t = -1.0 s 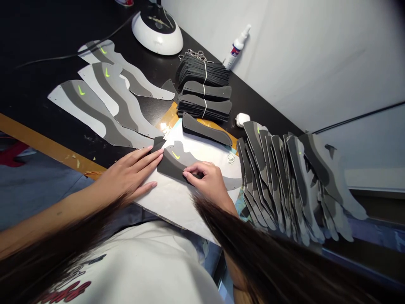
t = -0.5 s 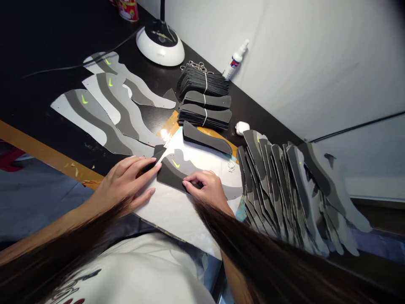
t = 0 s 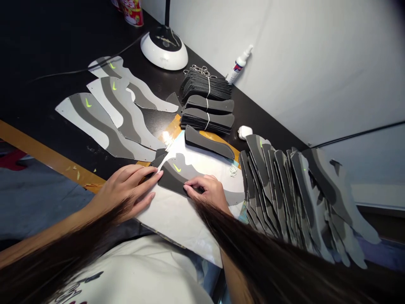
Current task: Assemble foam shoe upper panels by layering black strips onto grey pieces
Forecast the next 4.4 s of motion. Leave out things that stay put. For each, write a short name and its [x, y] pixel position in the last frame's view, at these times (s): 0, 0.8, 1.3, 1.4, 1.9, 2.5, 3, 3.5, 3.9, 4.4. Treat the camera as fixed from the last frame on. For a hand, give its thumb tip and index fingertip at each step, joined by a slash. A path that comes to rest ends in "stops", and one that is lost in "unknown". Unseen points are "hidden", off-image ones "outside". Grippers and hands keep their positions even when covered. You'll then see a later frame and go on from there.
left hand: [151, 189]/[165, 173] [149, 198]/[167, 181] [160, 218]/[175, 184] [161, 219]/[175, 183] [162, 215]/[173, 178] [161, 235]/[179, 180] [165, 231]/[179, 179] [172, 237]/[186, 185] [172, 234]/[186, 185] [171, 227]/[185, 184]

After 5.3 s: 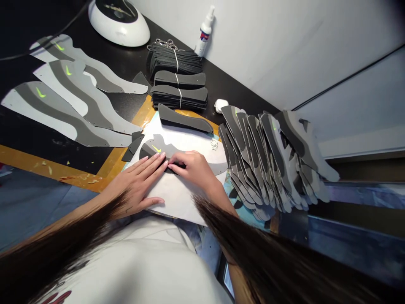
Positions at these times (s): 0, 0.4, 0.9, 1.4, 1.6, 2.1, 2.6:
black foam strip: [169, 169] [173, 168] [176, 169] stops
left hand: [166, 203]/[168, 163] [168, 195]/[167, 163] [174, 196]/[175, 166] [181, 200]/[180, 168] stops
right hand: [168, 166]/[169, 167] [179, 165]/[185, 166] stops

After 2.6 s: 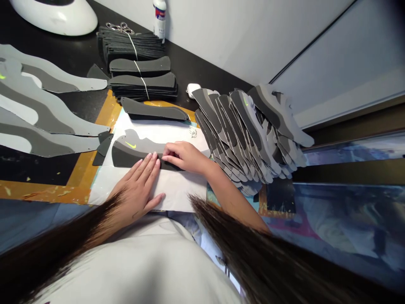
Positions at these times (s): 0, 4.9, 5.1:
right hand: [161, 158]/[165, 160] [176, 144]/[174, 148] [175, 146]/[173, 149]

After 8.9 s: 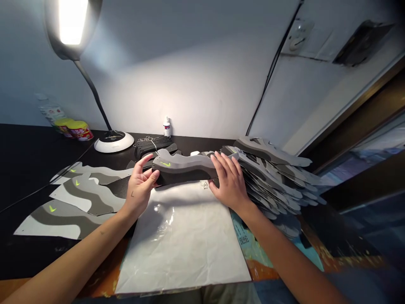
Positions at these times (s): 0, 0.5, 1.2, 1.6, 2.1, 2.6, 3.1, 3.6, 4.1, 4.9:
grey shoe panel with green logo: [185, 165] [185, 167] [184, 169] [186, 168] [196, 171] [250, 146] [260, 166] stops
black foam strip: [184, 177] [185, 178] [184, 180] [186, 181] [195, 184] [245, 154] [257, 174] stops
grey shoe panel with green logo: [65, 222] [65, 222] [65, 222] [65, 222] [65, 222] [65, 222] [65, 222] [81, 227] stops
left hand: [161, 170]/[153, 156] [160, 168]/[154, 157] [161, 175]/[160, 156] [176, 192]/[154, 155] [173, 193]/[160, 159] [170, 187]/[166, 171] [143, 182]/[145, 179] [100, 237]/[99, 228] [110, 233]/[105, 222] [115, 231]/[110, 225]
right hand: [212, 178]/[210, 154] [209, 178]/[204, 155] [210, 179]/[205, 156] [215, 177]/[210, 155] [225, 182]/[215, 159] [254, 169]/[259, 154] [223, 198]/[219, 188] [211, 221]/[203, 219] [213, 219]/[206, 223] [211, 224]/[206, 228]

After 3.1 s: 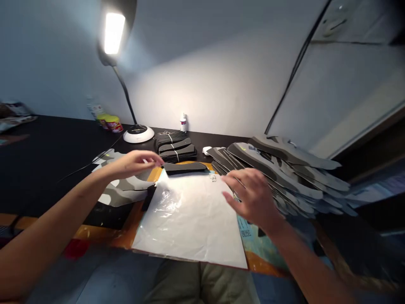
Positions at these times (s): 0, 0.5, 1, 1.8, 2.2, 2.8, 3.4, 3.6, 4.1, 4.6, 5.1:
grey shoe panel with green logo: [120, 195] [112, 195] [110, 195] [110, 195] [117, 188] [135, 170] [173, 190] [160, 185] [173, 189] [188, 190] [192, 193]
left hand: [158, 166]/[160, 164] [123, 206]/[123, 199] [130, 204]/[127, 195] [134, 203]/[131, 199] unknown
right hand: [226, 187]/[223, 178] [213, 207]/[206, 205] [216, 207]/[209, 210] [214, 211]/[209, 214] [215, 213]/[209, 217] [211, 215]/[207, 221] [214, 203]/[207, 196] [220, 197]/[213, 198] [212, 212]/[206, 215] [223, 210]/[220, 217] [207, 218]/[201, 198]

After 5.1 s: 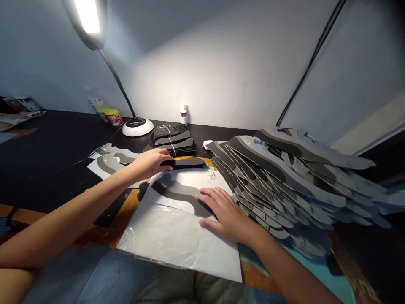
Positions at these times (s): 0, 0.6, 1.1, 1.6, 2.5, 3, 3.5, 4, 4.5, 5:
grey shoe panel with green logo: [184, 193] [182, 196] [178, 186] [176, 187] stops
black foam strip: [184, 162] [177, 164] [171, 191] [160, 195] [158, 194] [159, 196] stops
left hand: [175, 167]/[174, 163] [166, 170]/[170, 161] [163, 199]/[169, 188] [155, 190]/[157, 189] [153, 191]/[147, 193] [154, 194]/[148, 193] [154, 194]/[147, 193] [154, 192]/[149, 193] [155, 193]/[150, 193] [155, 195]/[149, 194]
right hand: [201, 220]/[196, 198] [203, 216]/[197, 196] [186, 192]/[185, 183] [170, 193]/[173, 195] [170, 194]/[176, 198] [170, 196]/[175, 200] stops

